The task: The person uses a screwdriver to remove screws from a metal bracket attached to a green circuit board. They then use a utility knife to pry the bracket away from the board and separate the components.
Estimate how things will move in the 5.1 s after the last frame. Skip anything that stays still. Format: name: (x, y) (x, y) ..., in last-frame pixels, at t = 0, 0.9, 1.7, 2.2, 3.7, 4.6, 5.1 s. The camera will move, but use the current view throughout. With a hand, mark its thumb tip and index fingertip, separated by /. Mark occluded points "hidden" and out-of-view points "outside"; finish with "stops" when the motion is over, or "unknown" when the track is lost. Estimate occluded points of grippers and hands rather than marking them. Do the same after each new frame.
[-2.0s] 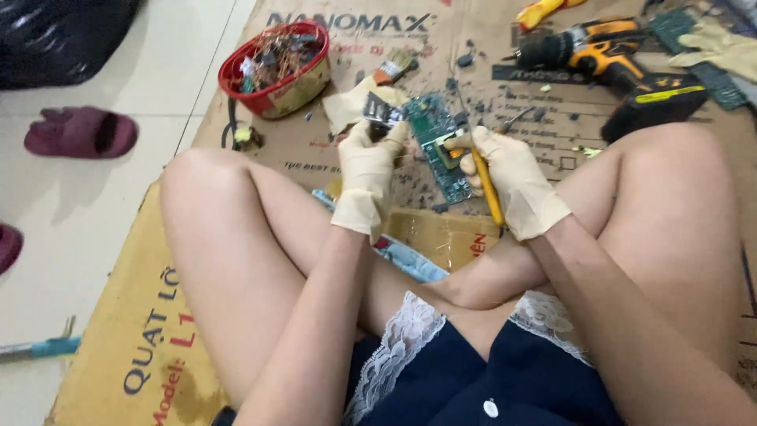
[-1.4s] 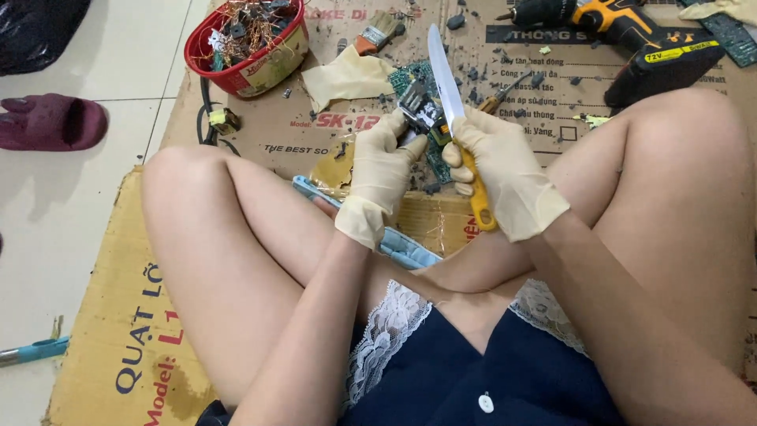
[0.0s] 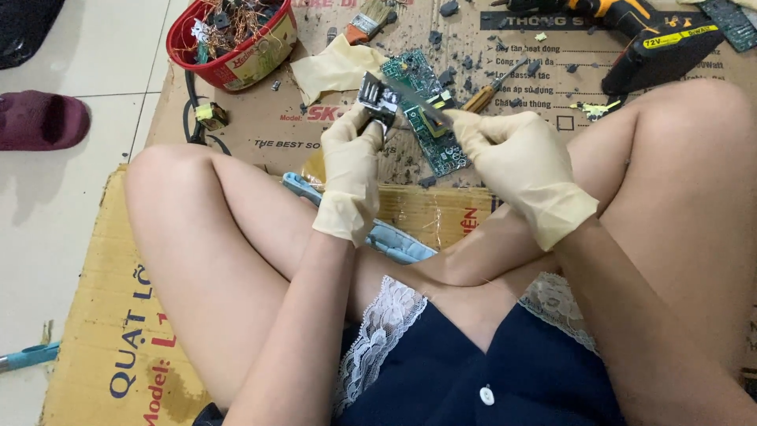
yellow-handled knife: (447, 122) (485, 113) (446, 152) (448, 158) (455, 149) (461, 118) (462, 88)
metal bracket with black components: (378, 102) (375, 118) (372, 124) (377, 129) (383, 140) (395, 149) (413, 148)
left hand: (384, 120)/(380, 95) (377, 136)/(373, 114) (360, 135)/(356, 110) (363, 141)/(356, 121) (379, 152)/(376, 130) (374, 168)/(385, 154) (381, 154)/(401, 162)
right hand: (465, 130)/(450, 153) (491, 115)/(485, 114) (455, 159)/(449, 144) (455, 167)/(449, 153) (459, 149)/(455, 137) (479, 116)/(467, 117) (425, 114)/(437, 124)

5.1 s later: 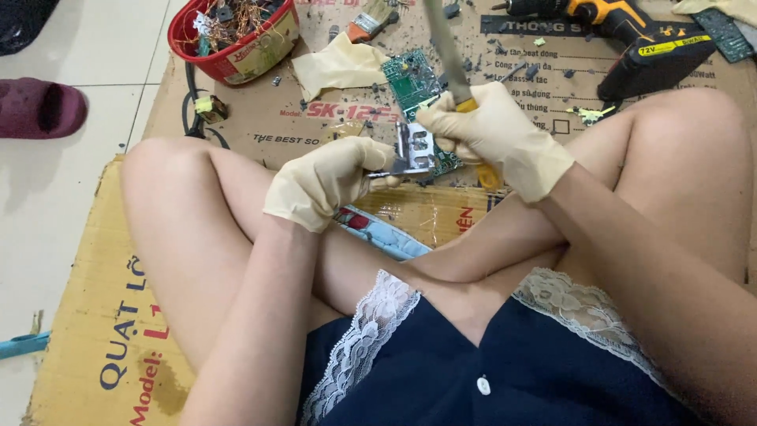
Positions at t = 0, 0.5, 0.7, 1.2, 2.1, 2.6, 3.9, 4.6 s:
yellow-handled knife: (461, 92) (469, 76) (438, 88) (420, 143) (425, 150) (431, 139) hidden (429, 90)
metal bracket with black components: (412, 150) (417, 111) (363, 102) (361, 99) (360, 108) (362, 101) (291, 108) (329, 103)
left hand: (379, 156)/(399, 164) (390, 110)/(410, 107) (338, 102)/(341, 110) (336, 101)/(336, 115) (333, 107)/(341, 111) (336, 99)/(334, 113) (276, 107)/(279, 118) (306, 111)/(322, 116)
right hand: (424, 117)/(436, 127) (441, 88)/(442, 100) (442, 94)/(424, 133) (422, 144)/(430, 172) (421, 152)/(435, 183) (425, 141)/(441, 176) (399, 154)/(435, 143) (433, 102)/(426, 123)

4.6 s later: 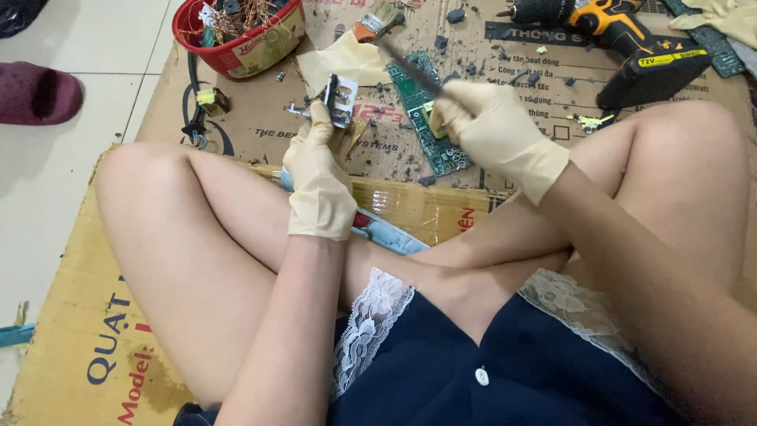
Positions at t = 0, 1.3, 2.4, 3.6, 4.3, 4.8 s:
yellow-handled knife: (440, 93) (417, 153) (417, 150) (406, 155) (446, 153) (430, 141)
metal bracket with black components: (337, 102) (376, 117) (379, 107) (375, 115) (382, 95) (383, 101)
left hand: (313, 108)/(328, 115) (348, 110)/(345, 123) (350, 97)/(350, 111) (354, 104)/(348, 126) (357, 96)/(355, 111) (361, 95)/(356, 108)
right hand: (444, 105)/(436, 126) (416, 154)/(421, 177) (417, 154)/(422, 161) (402, 165)/(410, 185) (436, 143)/(440, 174) (431, 135)/(443, 158)

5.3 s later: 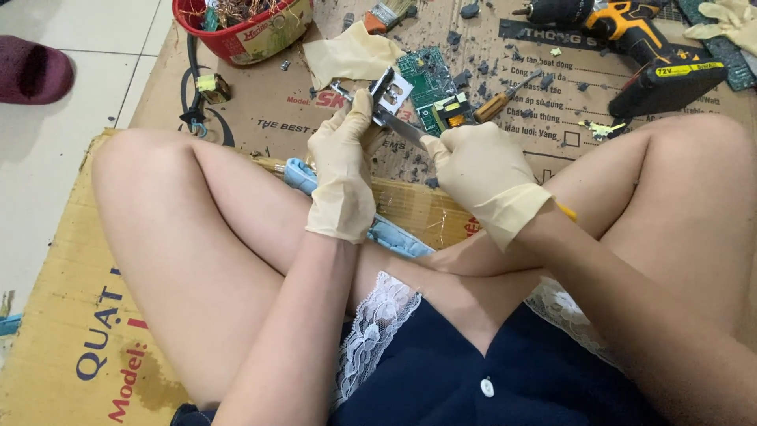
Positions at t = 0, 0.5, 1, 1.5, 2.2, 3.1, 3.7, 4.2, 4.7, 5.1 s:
yellow-handled knife: (431, 146) (436, 149) (439, 152) (421, 148) (420, 158) (437, 158) (465, 177) (503, 163) (507, 148) (483, 119)
metal bracket with black components: (389, 95) (399, 103) (397, 109) (394, 116) (398, 116) (405, 114) (412, 114) (399, 88) (409, 104) (410, 128)
left hand: (364, 86)/(359, 104) (375, 93)/(372, 106) (381, 95)/(365, 123) (381, 97)/(374, 118) (374, 101)/(367, 120) (375, 107)/(379, 109) (387, 109)/(389, 115) (387, 104)/(392, 104) (380, 111)/(390, 105) (386, 121)/(402, 118)
right hand: (431, 142)/(444, 162) (435, 143)/(440, 175) (438, 153)/(452, 162) (426, 152)/(435, 169) (420, 157)/(427, 191) (441, 162)/(457, 187) (455, 175)/(451, 180) (456, 134)/(455, 183) (481, 113)/(461, 140) (454, 104)/(453, 123)

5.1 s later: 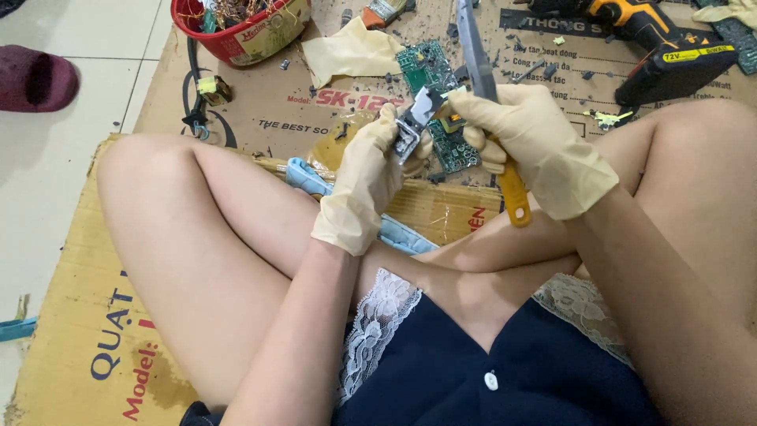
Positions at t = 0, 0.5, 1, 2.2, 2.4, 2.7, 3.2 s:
yellow-handled knife: (490, 112) (419, 124) (407, 130) (428, 118) stops
metal bracket with black components: (414, 123) (375, 125) (381, 121) (408, 118) (410, 114) (412, 118) (419, 132)
left hand: (389, 116)/(405, 113) (362, 115)/(384, 129) (351, 111)/(376, 124) (388, 99)/(402, 141) (392, 93)/(398, 145) (396, 99)/(398, 148) (406, 106)/(418, 128)
right hand: (459, 98)/(459, 117) (420, 128)/(405, 127) (405, 131)/(394, 93) (431, 130)/(422, 98) (436, 127)/(425, 95) (434, 130)/(425, 95) (443, 130)/(430, 111)

